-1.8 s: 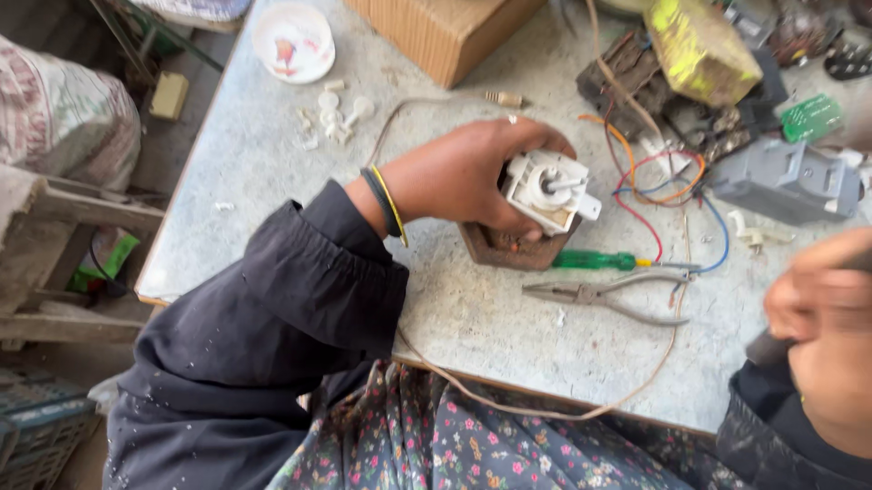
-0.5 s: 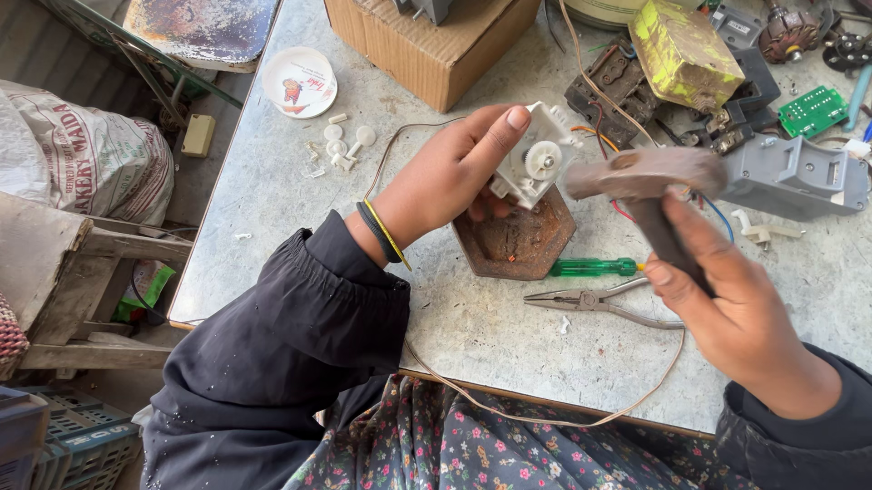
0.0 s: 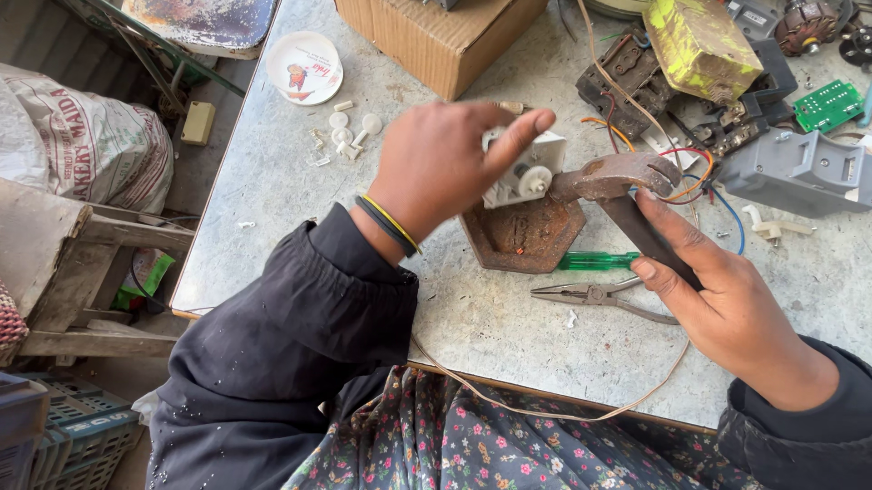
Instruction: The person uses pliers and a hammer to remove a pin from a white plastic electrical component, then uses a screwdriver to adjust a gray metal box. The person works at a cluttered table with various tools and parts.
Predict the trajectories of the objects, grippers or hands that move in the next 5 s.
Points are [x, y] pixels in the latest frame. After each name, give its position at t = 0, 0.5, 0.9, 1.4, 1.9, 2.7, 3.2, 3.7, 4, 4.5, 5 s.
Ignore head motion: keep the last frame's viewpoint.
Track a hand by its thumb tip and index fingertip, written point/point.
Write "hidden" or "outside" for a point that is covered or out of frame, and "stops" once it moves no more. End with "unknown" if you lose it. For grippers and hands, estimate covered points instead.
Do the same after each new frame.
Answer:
white plastic timer component: [525, 169] [512, 146] [521, 143] [519, 143] [517, 151] [528, 144] [534, 146] [528, 150] [537, 157] [544, 163] [547, 150]
rusty claw hammer: [629, 207] [627, 201] [637, 194] [643, 179] [669, 118] [756, 77] [825, 44] [643, 114] [843, 67] [671, 159] [687, 153]
left hand: [537, 131]/[505, 135] [522, 145]/[515, 94] [531, 211]/[523, 97] [537, 180]/[521, 100] [540, 180]/[516, 94] [537, 184]/[505, 65] [541, 185]/[509, 62] [536, 189]/[500, 55] [534, 198]/[548, 115] [534, 203]/[560, 116] [542, 196]/[556, 133]
right hand: [638, 273]/[642, 201] [641, 269]/[642, 198] [643, 264]/[649, 190] [663, 249]/[671, 173] [702, 199]/[709, 124] [710, 206]/[713, 159] [664, 229]/[664, 171] [663, 206]/[667, 133] [798, 178]/outside [675, 232]/[701, 150] [696, 208]/[735, 122]

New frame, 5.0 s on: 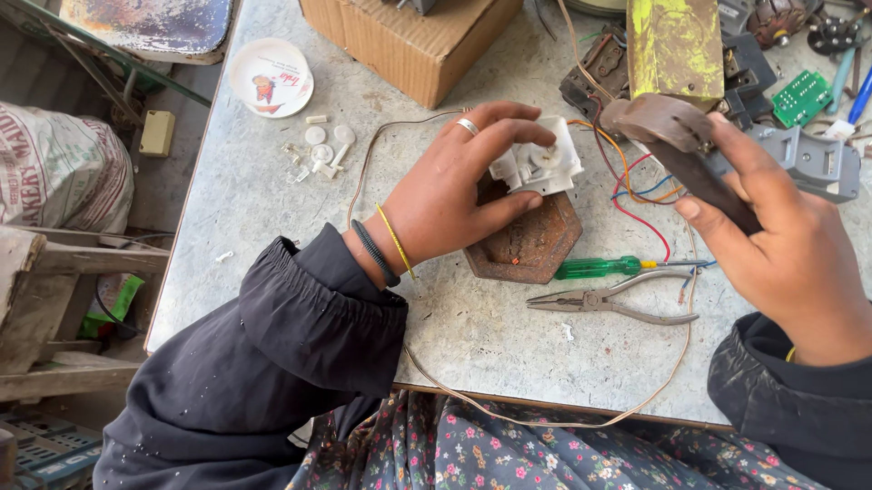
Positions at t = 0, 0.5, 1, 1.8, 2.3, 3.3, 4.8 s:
white plastic timer component: [540, 158] [546, 161] [543, 161] [549, 178] [551, 188] [547, 184] [533, 148]
rusty claw hammer: [677, 157] [645, 169] [632, 187] [643, 216] stops
green-handled screwdriver: [604, 267] [604, 267] [604, 267] [622, 249] [602, 208] [602, 227] [613, 230]
left hand: [536, 204]/[548, 141] [539, 202]/[533, 160] [536, 203]/[551, 146] [539, 215]/[542, 146] [539, 228]/[541, 161] [526, 225]/[558, 134] [525, 189]/[537, 100]
right hand: [686, 209]/[723, 126] [666, 212]/[666, 154] [674, 217]/[680, 176] [628, 275]/[627, 234] [618, 264]/[625, 228] [615, 260]/[626, 227] [823, 26]/[818, 18]

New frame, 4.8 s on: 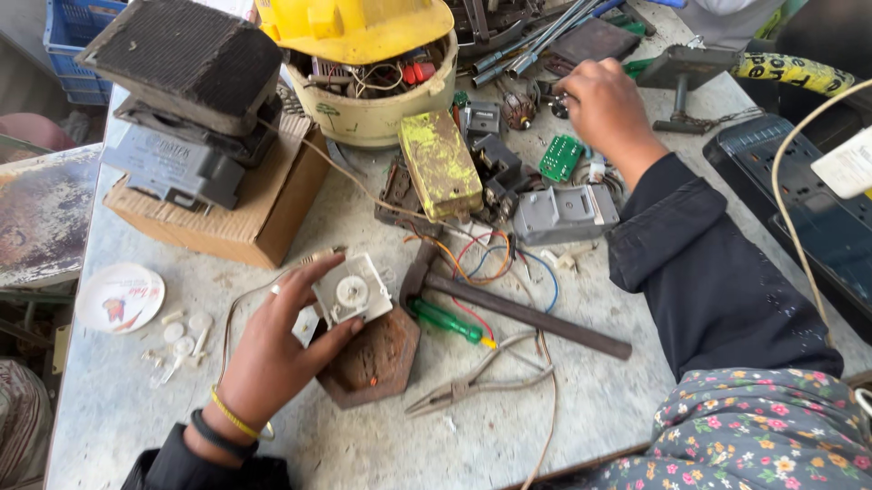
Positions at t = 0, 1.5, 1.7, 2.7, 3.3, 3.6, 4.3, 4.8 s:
white plastic timer component: [352, 293] [350, 293] [350, 294] [349, 295] [353, 301] [376, 331] [387, 357] [398, 352]
left hand: [359, 327]/[338, 256] [359, 334]/[339, 255] [358, 336]/[339, 256] [356, 335]/[336, 259] [359, 339]/[338, 269] [374, 370]/[358, 285] [389, 418]/[363, 296] [394, 400]/[382, 304]
right hand: [565, 98]/[560, 94] [552, 106]/[527, 72] [547, 113]/[521, 94] [534, 124]/[513, 121] [503, 224]/[474, 220] [439, 346]/[417, 323] [425, 350]/[410, 323] [434, 357]/[426, 337]

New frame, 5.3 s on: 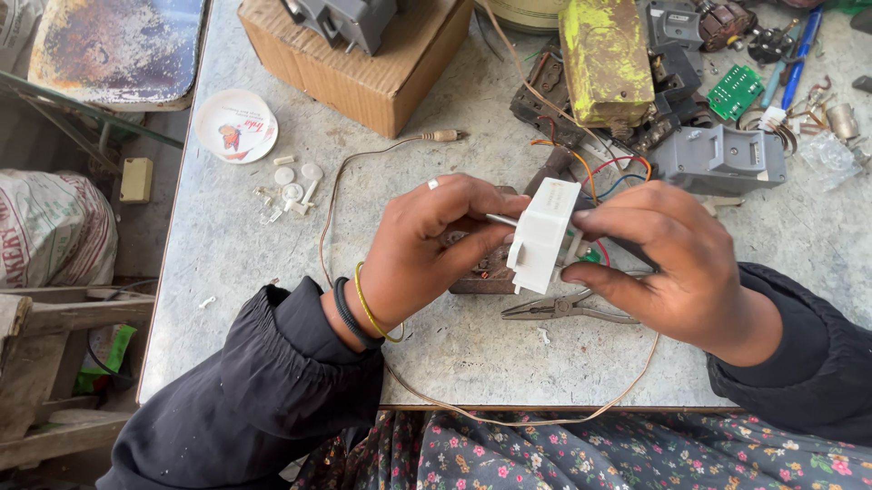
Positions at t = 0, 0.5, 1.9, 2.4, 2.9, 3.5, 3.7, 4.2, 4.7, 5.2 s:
white plastic timer component: [544, 235] [531, 237] [482, 208] [486, 176] [484, 169] [466, 191] [473, 188] [490, 198] [493, 208] [497, 200]
rusty claw hammer: [559, 166] [559, 166] [588, 212] [616, 175] [579, 199] [586, 198] [603, 180] [604, 178] [762, 179] [782, 170]
left hand: [507, 237]/[515, 208] [499, 239]/[499, 230] [483, 241]/[500, 180] [489, 219]/[473, 127] [489, 217]/[465, 124] [478, 227]/[486, 132] [459, 204]/[489, 133] [461, 214]/[474, 161] [464, 224]/[474, 179] [463, 228]/[467, 177]
right hand: [565, 273]/[592, 215] [585, 276]/[579, 247] [614, 264]/[633, 232] [663, 219]/[663, 188] [615, 259]/[611, 203] [620, 264]/[609, 192] [634, 251]/[627, 179] [636, 248]/[626, 179] [727, 256]/[733, 174] [758, 277]/[801, 196]

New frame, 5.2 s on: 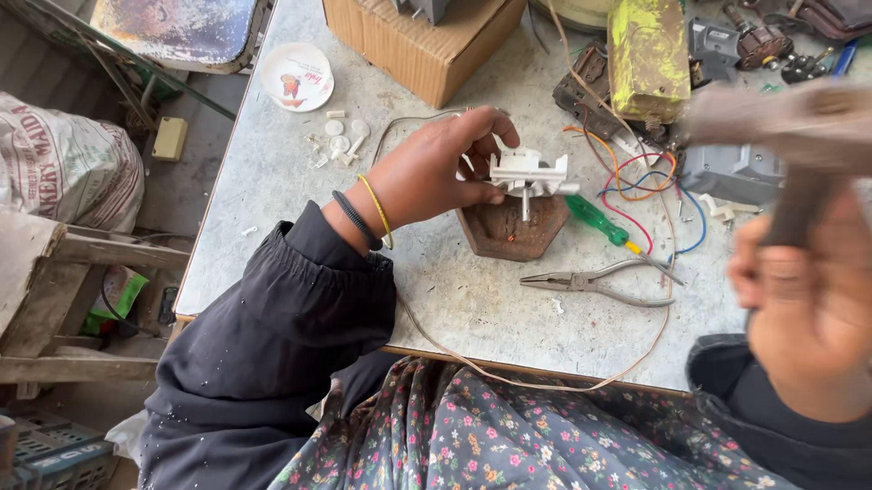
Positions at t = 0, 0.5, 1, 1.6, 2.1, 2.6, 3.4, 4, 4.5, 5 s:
white plastic timer component: [530, 174] [521, 193] [511, 185] [502, 179] [506, 189] [508, 188] [502, 189] [509, 202] [532, 218] [559, 249]
rusty claw hammer: [807, 163] [602, 188] [588, 200] [749, 179] [632, 177] [751, 179] [636, 204] [631, 172] [644, 200] [644, 200]
left hand: [494, 198]/[505, 148] [483, 185]/[533, 133] [520, 235]/[530, 128] [505, 227]/[528, 139] [501, 230]/[531, 126] [493, 234]/[506, 151] [483, 229]/[492, 154] [490, 231]/[510, 154] [511, 240]/[545, 172] [535, 263]/[571, 199]
right hand: [773, 261]/[822, 187] [626, 254]/[619, 198] [629, 264]/[620, 209] [661, 261]/[649, 234] [659, 252]/[661, 194] [704, 252]/[707, 212] [657, 275]/[672, 238] [654, 223]/[650, 167] [611, 240]/[619, 192] [577, 288]/[589, 228]

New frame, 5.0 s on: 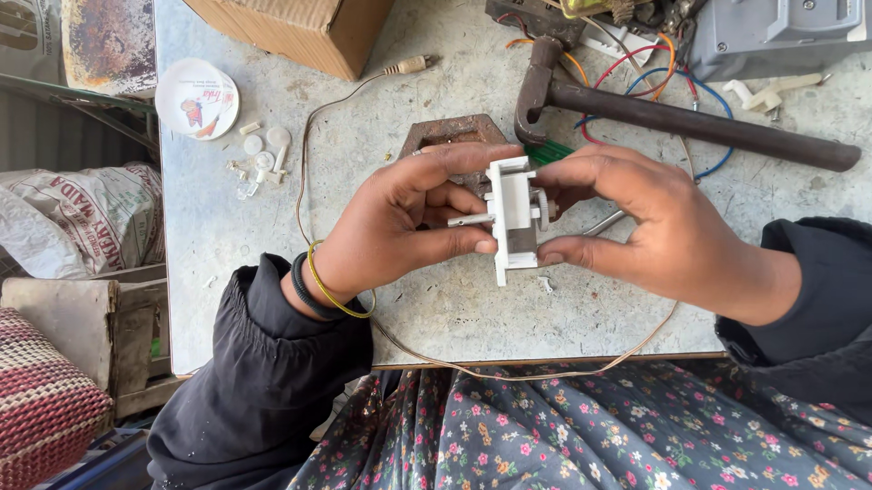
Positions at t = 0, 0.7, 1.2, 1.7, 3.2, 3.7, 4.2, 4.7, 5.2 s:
white plastic timer component: [514, 218] [522, 201] [522, 193] [524, 197] [499, 201] outside outside outside outside
left hand: [487, 245]/[512, 150] [480, 216]/[476, 193] [482, 212]/[471, 185] [484, 214]/[477, 194] [491, 280]/[483, 123] [446, 210]/[403, 67] [398, 148]/[403, 95] [373, 132]/[371, 67] [383, 136]/[372, 70]
right hand: [551, 257]/[546, 181] [554, 225]/[559, 177] [553, 220]/[556, 177] [553, 218]/[556, 170] [532, 268]/[530, 144] outside outside outside outside

